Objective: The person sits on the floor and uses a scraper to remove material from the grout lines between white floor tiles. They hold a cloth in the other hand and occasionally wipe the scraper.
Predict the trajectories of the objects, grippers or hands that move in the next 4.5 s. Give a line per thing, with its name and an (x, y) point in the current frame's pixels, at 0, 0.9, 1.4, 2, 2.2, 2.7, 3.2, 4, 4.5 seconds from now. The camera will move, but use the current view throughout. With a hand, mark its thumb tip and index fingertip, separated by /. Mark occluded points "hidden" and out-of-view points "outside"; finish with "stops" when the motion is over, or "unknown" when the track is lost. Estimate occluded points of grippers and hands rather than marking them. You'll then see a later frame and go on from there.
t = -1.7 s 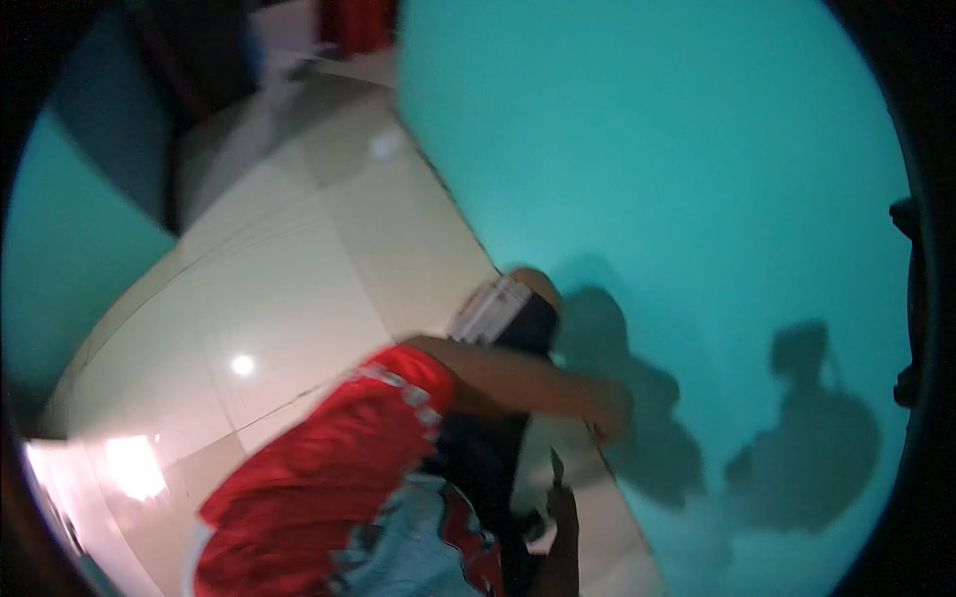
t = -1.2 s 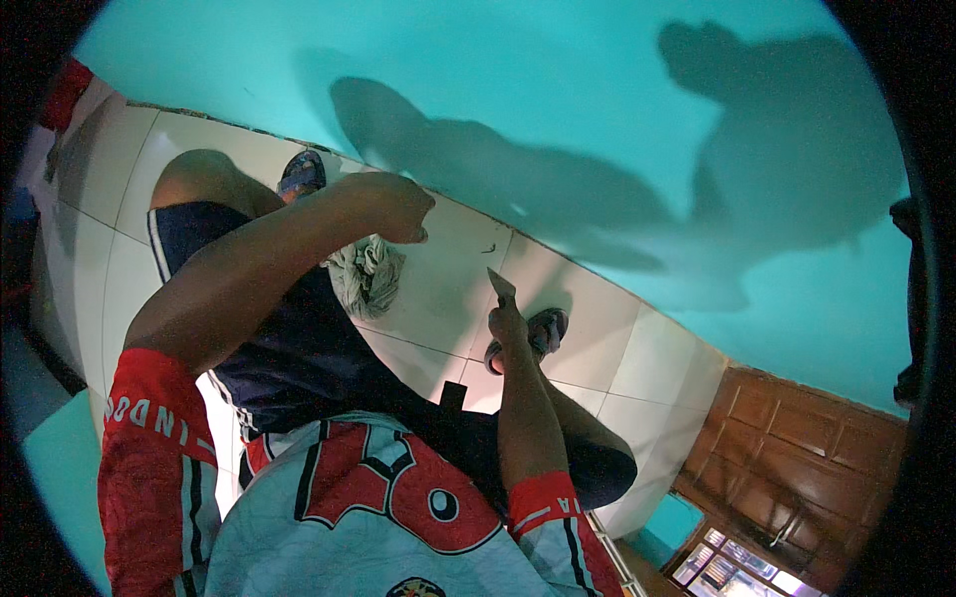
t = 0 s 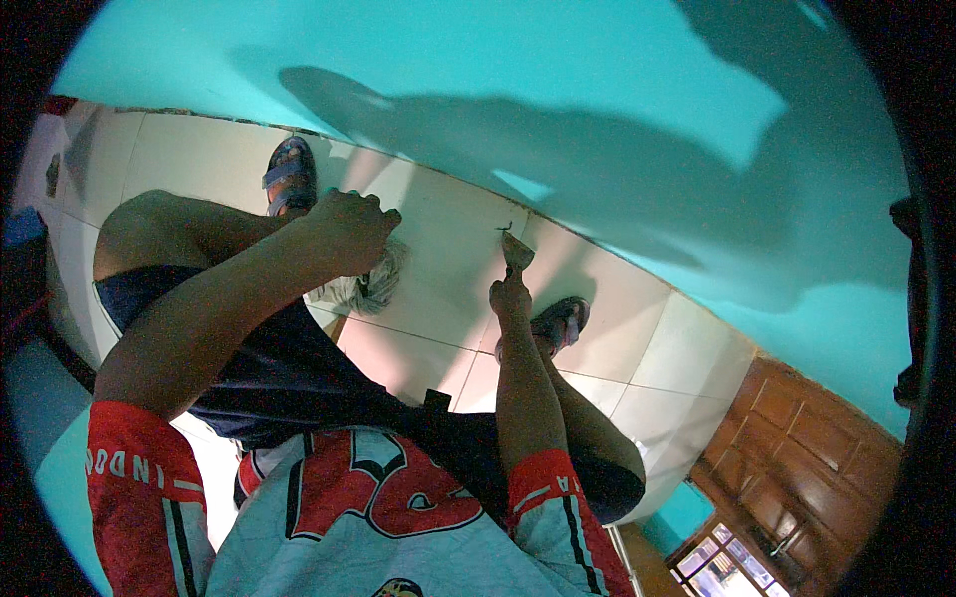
metal paint scraper: (515, 258) (529, 256) (529, 244) (528, 238) (530, 233) (523, 239) (519, 227) stops
right hand: (499, 287)/(514, 265) (505, 283)/(520, 269) (507, 270)/(524, 253) (508, 264)/(521, 250) (514, 262)/(527, 243) (505, 262)/(519, 252) (493, 254)/(512, 238) (496, 248)/(504, 248) (500, 245)/(510, 244)

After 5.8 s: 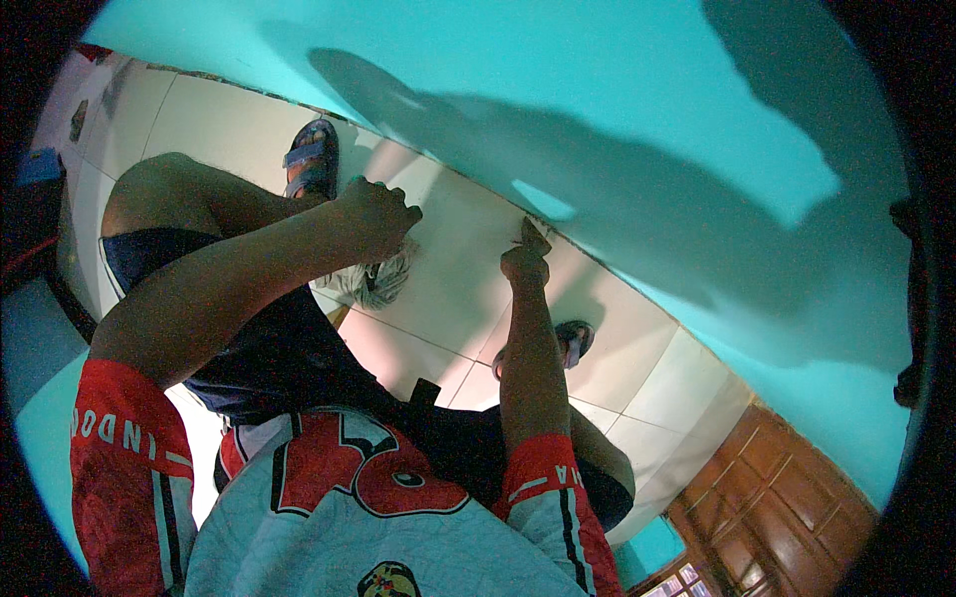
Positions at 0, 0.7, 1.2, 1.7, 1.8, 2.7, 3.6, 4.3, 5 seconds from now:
left hand: (393, 241)/(404, 215) (388, 239)/(401, 216) (390, 241)/(402, 215) (387, 239)/(399, 214) (385, 238)/(399, 213) (383, 239)/(398, 215) (371, 258)/(391, 221) (376, 251)/(381, 219) (377, 246)/(393, 218)
right hand: (515, 251)/(525, 246) (514, 251)/(527, 238) (518, 249)/(532, 221) (516, 249)/(531, 224) (515, 246)/(532, 221) (525, 263)/(528, 234) (528, 256)/(535, 232) (530, 259)/(536, 237) (526, 246)/(543, 220)

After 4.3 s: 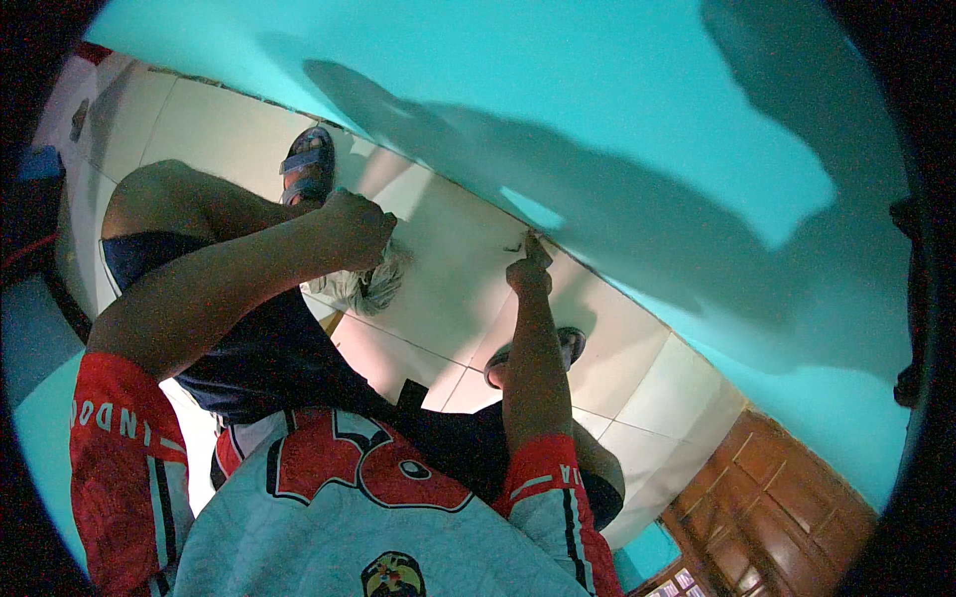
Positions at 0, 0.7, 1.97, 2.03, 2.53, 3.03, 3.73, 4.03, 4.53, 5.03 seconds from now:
left hand: (369, 258)/(374, 226) (370, 253)/(386, 226) (370, 260)/(389, 223) (370, 262)/(388, 224) (368, 252)/(384, 223) (372, 257)/(389, 225) (372, 259)/(387, 224) (373, 260)/(388, 226) (379, 265)/(394, 232) (372, 258)/(386, 227)
right hand: (522, 266)/(528, 245) (517, 254)/(534, 228) (522, 267)/(523, 268) (518, 270)/(520, 275) (511, 272)/(515, 276) (511, 279)/(514, 281) (518, 270)/(521, 278) (513, 273)/(515, 277) (516, 275)/(517, 286) (517, 265)/(529, 250)

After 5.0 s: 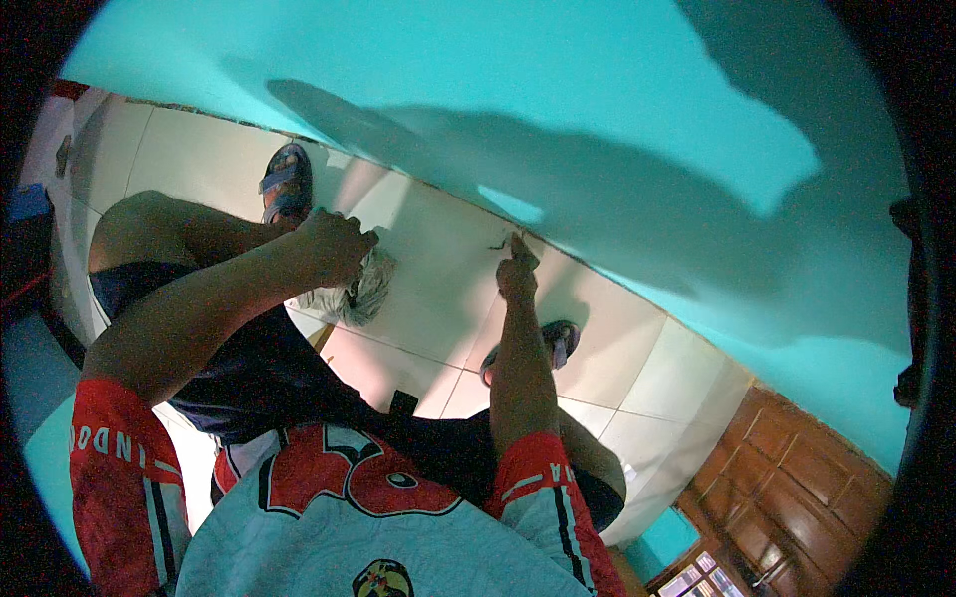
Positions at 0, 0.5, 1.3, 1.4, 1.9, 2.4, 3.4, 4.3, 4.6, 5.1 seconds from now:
metal paint scraper: (523, 252) (525, 250) (516, 248) (509, 253) (519, 243) (513, 246) (508, 240) (502, 240) (505, 233) (500, 228)
right hand: (504, 264)/(515, 247) (504, 268)/(513, 247) (506, 254)/(507, 255) (499, 264)/(502, 250) (506, 250)/(511, 227) (498, 252)/(507, 229) (497, 249)/(502, 223) (503, 251)/(492, 229) (489, 247)/(493, 253) (483, 254)/(484, 257)

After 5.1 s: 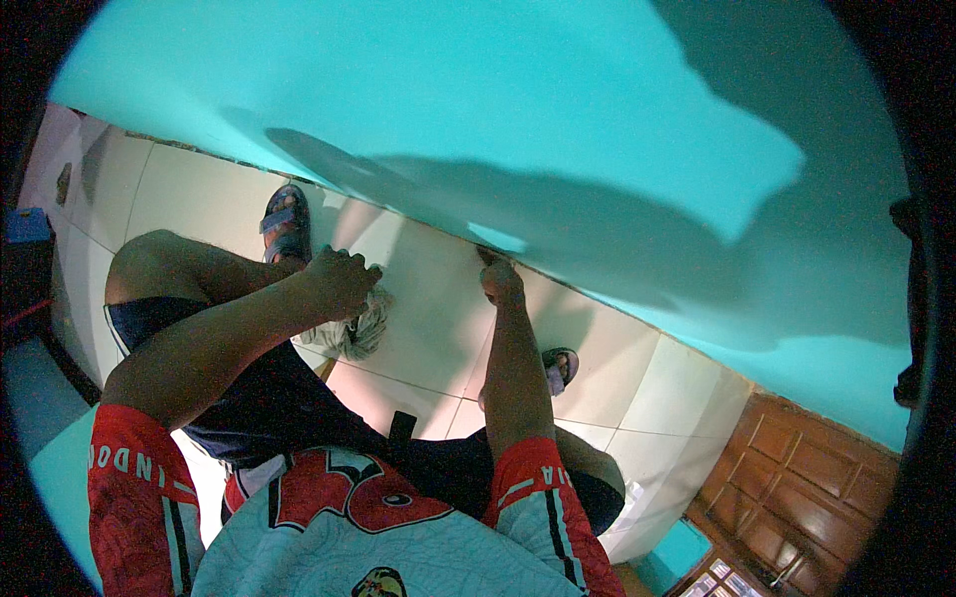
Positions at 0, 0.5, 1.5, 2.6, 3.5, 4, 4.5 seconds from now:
metal paint scraper: (491, 260) (483, 273) (478, 262) (473, 258) (468, 251) (442, 289) (434, 274)
right hand: (477, 286)/(478, 288) (479, 281)/(481, 285) (463, 282)/(471, 279) (456, 281)/(460, 283) (449, 275)/(452, 278) (425, 313)/(430, 317) (419, 296)/(428, 296)

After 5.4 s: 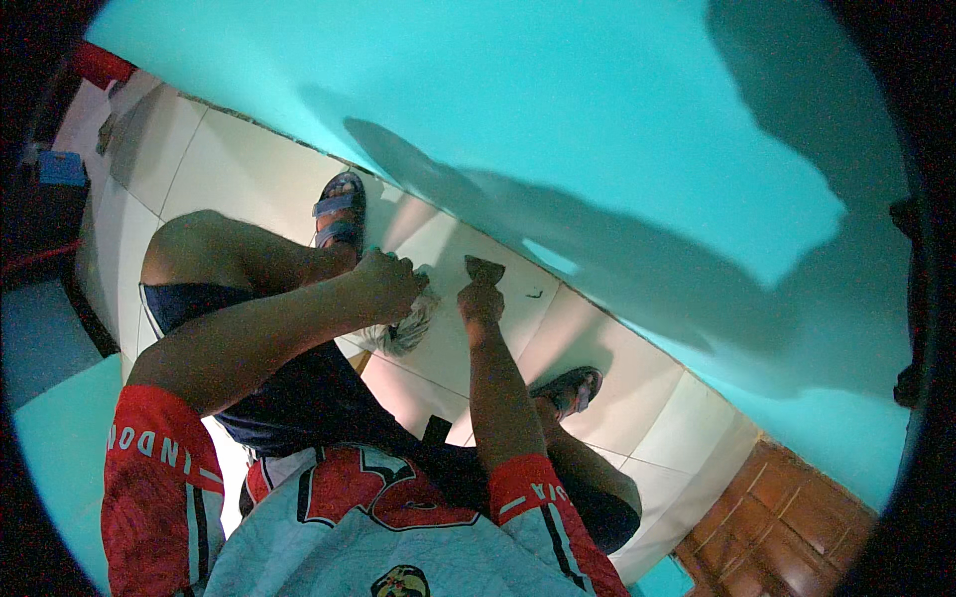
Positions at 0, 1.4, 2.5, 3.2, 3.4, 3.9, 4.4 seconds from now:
metal paint scraper: (484, 273) (464, 276) (452, 286) (449, 256) (456, 242) stops
left hand: (399, 306)/(410, 284) (400, 310)/(413, 274) (400, 320)/(403, 299) (393, 336)/(399, 317) (373, 333)/(381, 314) (379, 319)/(375, 303) (375, 331)/(373, 317)
right hand: (465, 298)/(470, 297) (447, 280)/(452, 275) (442, 305)/(450, 305) (427, 282)/(435, 286) (432, 273)/(437, 277) (429, 271)/(437, 271) (444, 273)/(449, 274)

